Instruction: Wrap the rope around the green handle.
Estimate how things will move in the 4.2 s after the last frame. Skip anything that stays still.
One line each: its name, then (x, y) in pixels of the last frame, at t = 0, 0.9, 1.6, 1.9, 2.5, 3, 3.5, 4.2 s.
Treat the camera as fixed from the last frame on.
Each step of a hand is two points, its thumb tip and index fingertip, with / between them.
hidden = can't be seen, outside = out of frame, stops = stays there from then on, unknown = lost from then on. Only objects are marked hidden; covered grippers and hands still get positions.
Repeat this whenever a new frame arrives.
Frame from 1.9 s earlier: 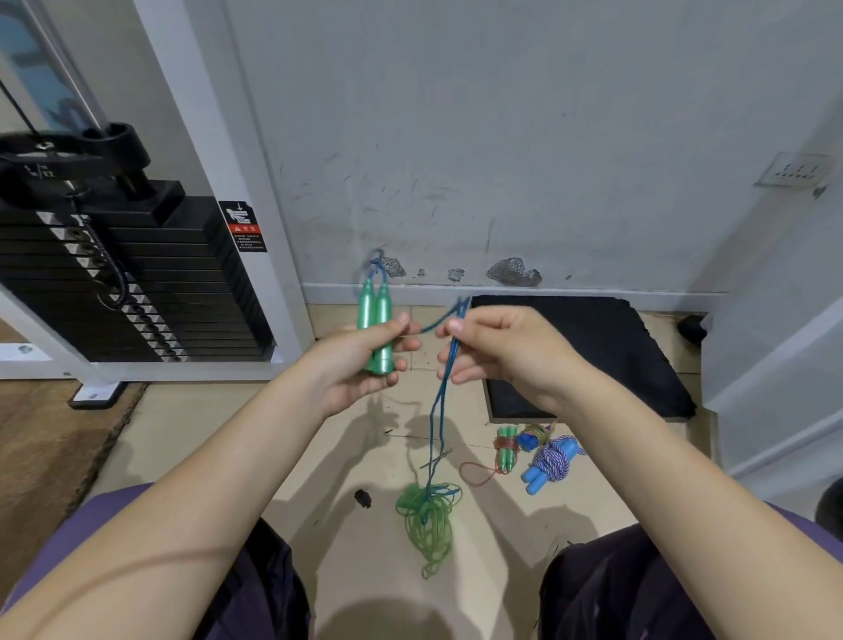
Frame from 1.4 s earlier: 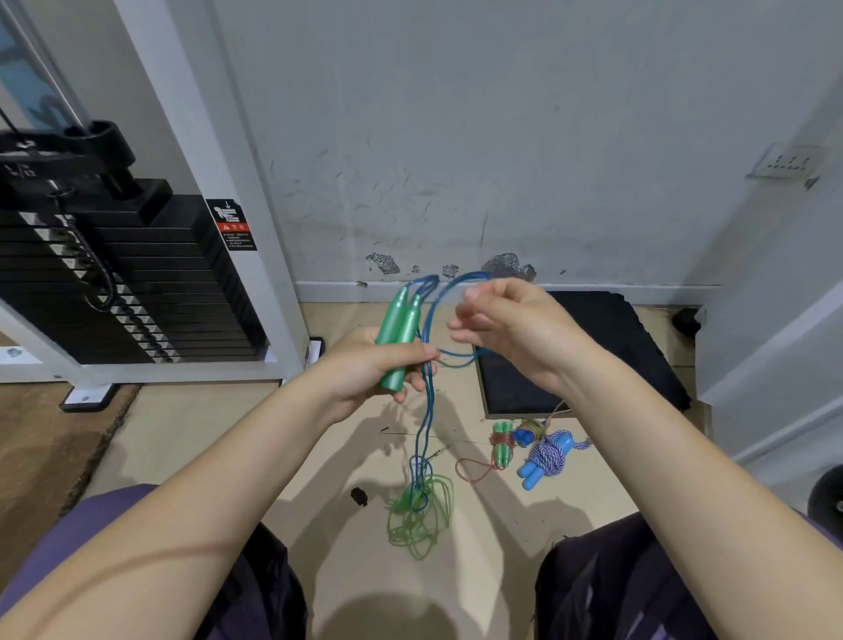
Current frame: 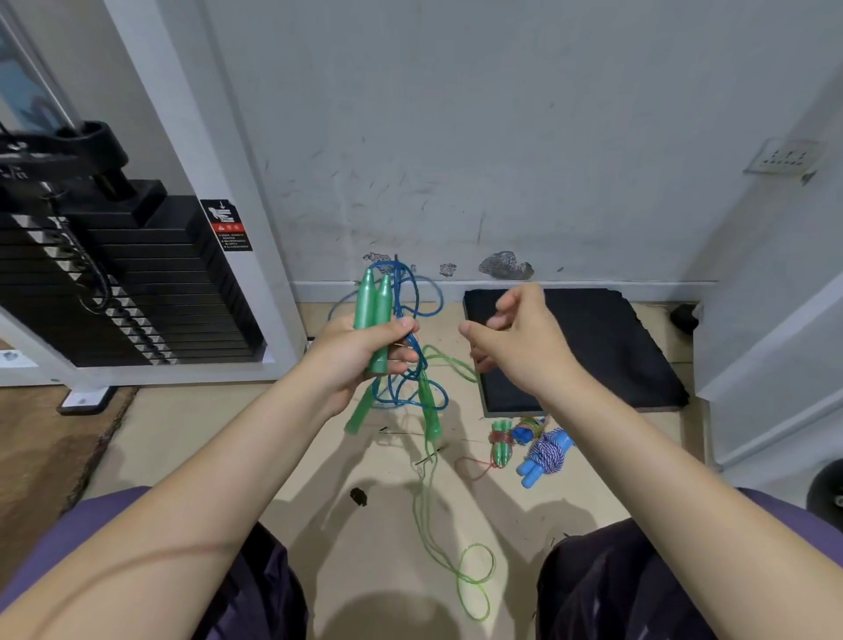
blue jump rope with green handles: (377, 321) (352, 313) (342, 314) (332, 311) (365, 313) (340, 313) (329, 315) (365, 315)
light green jump rope with green handles: (424, 442) (436, 455) (438, 447) (440, 438) (434, 471) (445, 460) (460, 412) (459, 508)
left hand: (413, 322)/(412, 326) (388, 306)/(386, 310) (371, 301)/(374, 308) (362, 295)/(361, 303) (396, 298)/(402, 311) (373, 308)/(369, 315) (361, 311)/(352, 317) (401, 312)/(398, 321)
right hand: (459, 325)/(492, 309) (429, 378)/(427, 384) (423, 355)/(436, 368) (454, 325)/(458, 330) (408, 389)/(417, 374) (427, 369)/(433, 372) (483, 297)/(473, 309) (423, 355)/(425, 343)

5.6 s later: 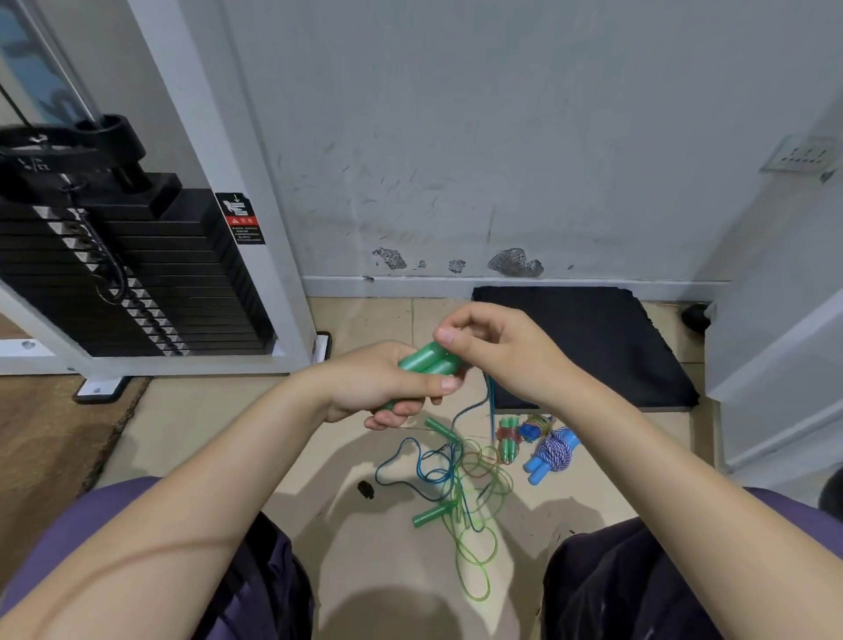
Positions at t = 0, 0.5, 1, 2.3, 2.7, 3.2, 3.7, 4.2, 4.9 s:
blue jump rope with green handles: (428, 366) (440, 356) (395, 308) (449, 360) (437, 302) (383, 274) (407, 316) (454, 373) (443, 339)
left hand: (457, 386)/(443, 400) (453, 374)/(437, 387) (408, 325)/(397, 338) (438, 365)/(434, 390) (423, 319)/(427, 340) (377, 286)/(373, 295) (399, 320)/(398, 327) (444, 375)/(444, 382) (428, 339)/(430, 346)
right hand: (431, 332)/(438, 337) (453, 306)/(464, 333) (455, 348)/(460, 346) (448, 337)/(448, 342) (448, 317)/(431, 326) (431, 353)/(433, 365) (432, 335)/(435, 343) (443, 329)/(451, 338) (444, 330)/(432, 325)

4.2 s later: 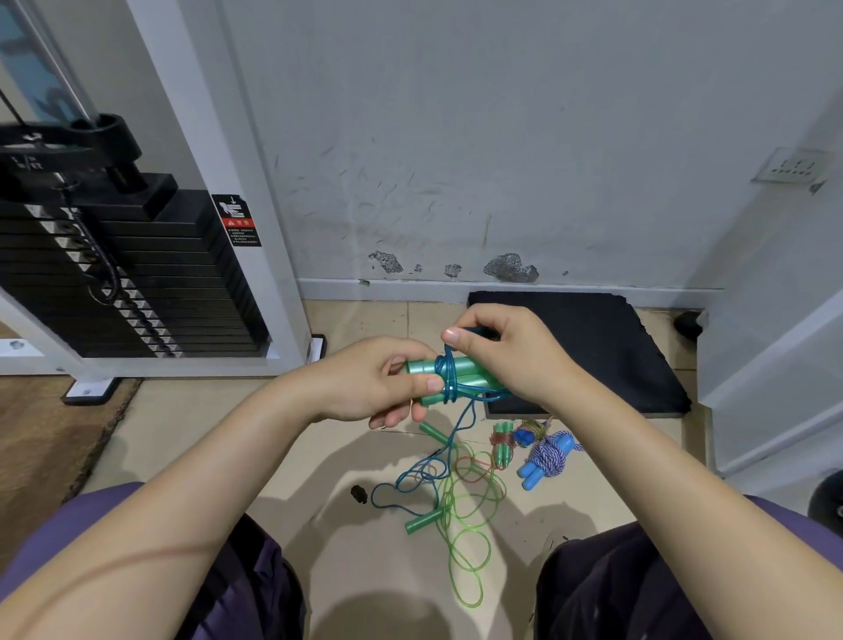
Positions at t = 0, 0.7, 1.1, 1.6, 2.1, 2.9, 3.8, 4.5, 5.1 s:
blue jump rope with green handles: (450, 379) (440, 345) (425, 305) (435, 308) (420, 291) (421, 346) (443, 378) (399, 289) (437, 394)
left hand: (441, 380)/(441, 387) (425, 344)/(427, 351) (404, 307)/(400, 326) (416, 311)/(418, 326) (401, 289)/(413, 305) (407, 342)/(402, 352) (459, 400)/(416, 405) (406, 296)/(394, 331) (452, 414)/(410, 423)
right hand: (440, 334)/(448, 343) (441, 335)/(429, 330) (423, 354)/(407, 328) (446, 303)/(444, 341) (427, 327)/(417, 349) (449, 316)/(462, 344) (433, 325)/(445, 353) (418, 346)/(406, 348) (418, 357)/(440, 362)

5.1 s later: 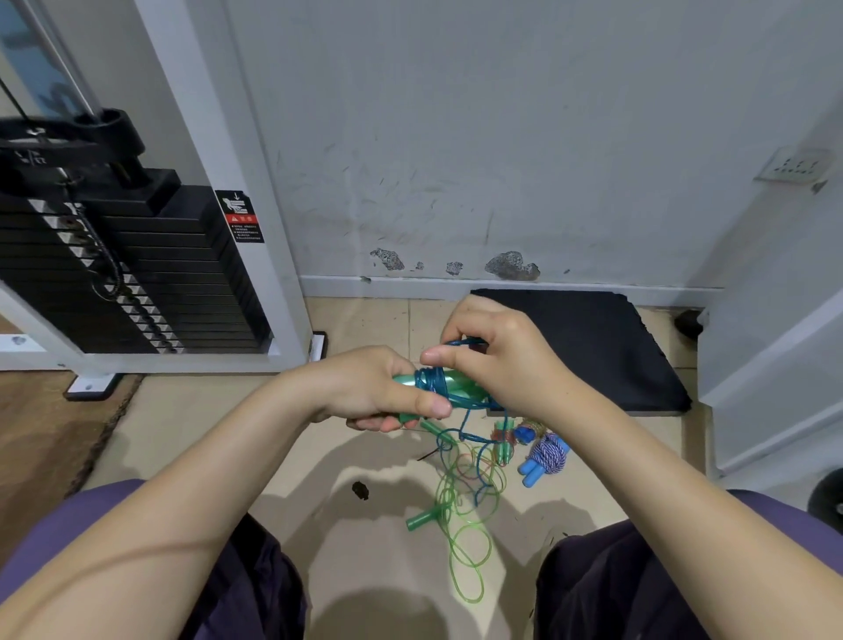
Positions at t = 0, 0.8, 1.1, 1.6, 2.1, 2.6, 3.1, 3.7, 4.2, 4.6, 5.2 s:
blue jump rope with green handles: (441, 389) (441, 372) (417, 301) (412, 339) (448, 386) (425, 313) (413, 341) (431, 384) (438, 392) (426, 325) (335, 273)
left hand: (455, 409)/(414, 418) (453, 384)/(428, 396) (420, 306)/(406, 336) (423, 336)/(393, 362) (453, 402)/(431, 407) (426, 323)/(416, 340) (424, 338)/(399, 365) (451, 371)/(437, 406) (445, 398)/(431, 408) (429, 326)/(430, 342) (352, 273)/(349, 278)
right hand: (422, 353)/(444, 358) (429, 333)/(444, 353) (432, 334)/(428, 323) (439, 312)/(455, 336) (435, 349)/(440, 343) (437, 317)/(421, 337) (443, 327)/(441, 340) (428, 352)/(439, 362) (428, 368)/(446, 365) (430, 358)/(431, 333) (459, 334)/(462, 363)

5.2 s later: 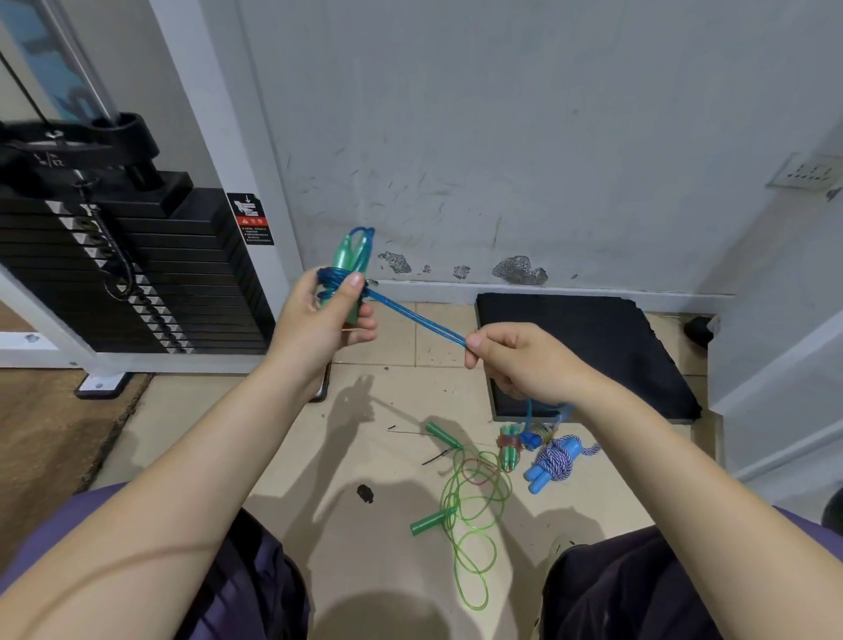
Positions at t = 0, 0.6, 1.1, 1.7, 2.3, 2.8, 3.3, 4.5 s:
blue jump rope with green handles: (345, 277) (435, 328) (408, 328) (445, 394) (423, 321) (418, 324) (439, 380) (407, 327)
left hand: (363, 278)/(359, 282) (434, 329)/(447, 337) (425, 325)/(421, 332) (469, 406)/(454, 396) (419, 294)/(438, 312) (437, 328)/(428, 312) (460, 410)/(446, 393) (427, 324)/(415, 317)
right hand: (467, 339)/(471, 369) (443, 365)/(440, 361) (441, 353)/(441, 358) (450, 380)/(482, 364) (438, 346)/(440, 353) (451, 346)/(460, 373) (446, 363)/(457, 369) (457, 353)/(451, 368)

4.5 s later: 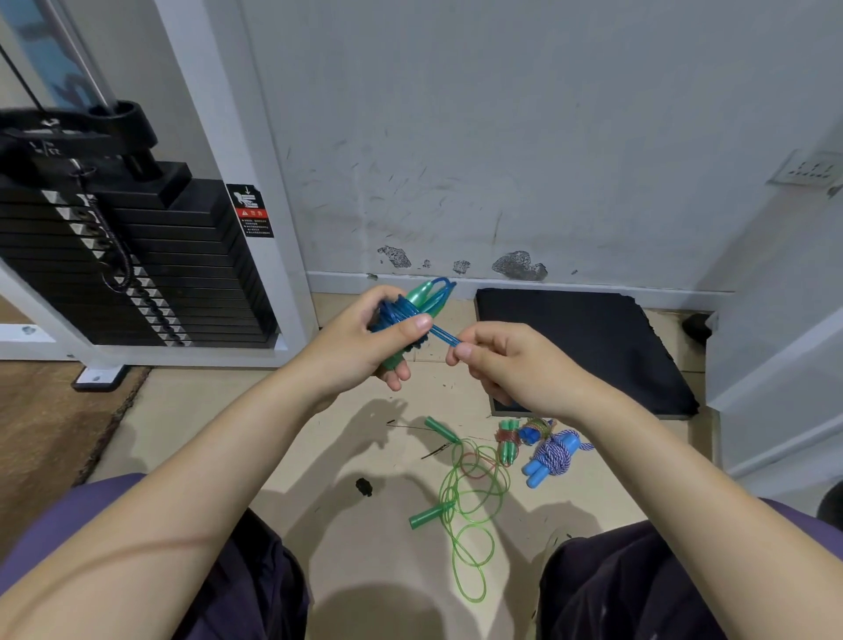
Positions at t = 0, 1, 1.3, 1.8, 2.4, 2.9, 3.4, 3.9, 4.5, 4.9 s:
blue jump rope with green handles: (408, 321) (421, 335) (423, 336) (421, 334) (429, 343) (426, 345) (420, 368) (428, 375) (431, 351) (466, 424)
left hand: (429, 317)/(416, 310) (443, 327)/(419, 328) (447, 325)/(430, 328) (445, 318)/(441, 328) (452, 333)/(435, 334) (447, 334)/(430, 339) (459, 352)/(429, 362) (456, 366)/(435, 373) (450, 340)/(426, 341) (471, 413)/(461, 413)
right hand: (458, 347)/(452, 362) (478, 311)/(477, 298) (471, 318)/(491, 302) (468, 316)/(485, 306) (463, 321)/(478, 318) (460, 321)/(467, 310) (456, 348)/(459, 336) (508, 292)/(518, 303) (509, 307)/(514, 318) (519, 397)/(527, 408)

